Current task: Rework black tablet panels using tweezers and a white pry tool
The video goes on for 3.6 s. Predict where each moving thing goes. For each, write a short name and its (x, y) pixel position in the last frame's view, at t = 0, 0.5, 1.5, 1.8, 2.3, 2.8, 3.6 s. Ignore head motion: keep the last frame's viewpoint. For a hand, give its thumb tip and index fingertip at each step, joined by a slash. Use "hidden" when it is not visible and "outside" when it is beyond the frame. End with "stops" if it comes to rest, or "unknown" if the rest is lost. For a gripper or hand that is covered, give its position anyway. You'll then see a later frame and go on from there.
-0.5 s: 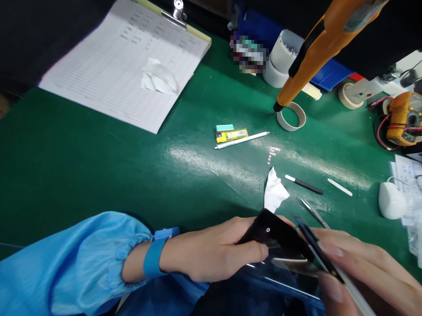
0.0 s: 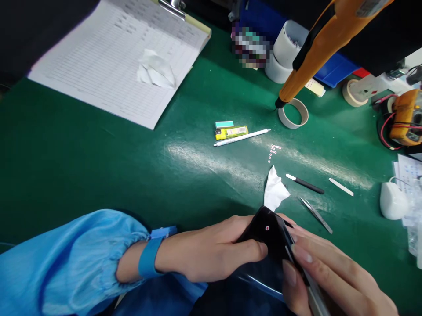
white and silver utility knife: (306, 276) (299, 273) stops
left hand: (287, 251)/(325, 268) (276, 253)/(282, 276) unknown
right hand: (289, 268)/(293, 239) (289, 271)/(292, 241) (281, 304)/(277, 264) (274, 287)/(271, 255) (295, 272)/(281, 237) (274, 260)/(276, 237) (264, 273)/(266, 241)

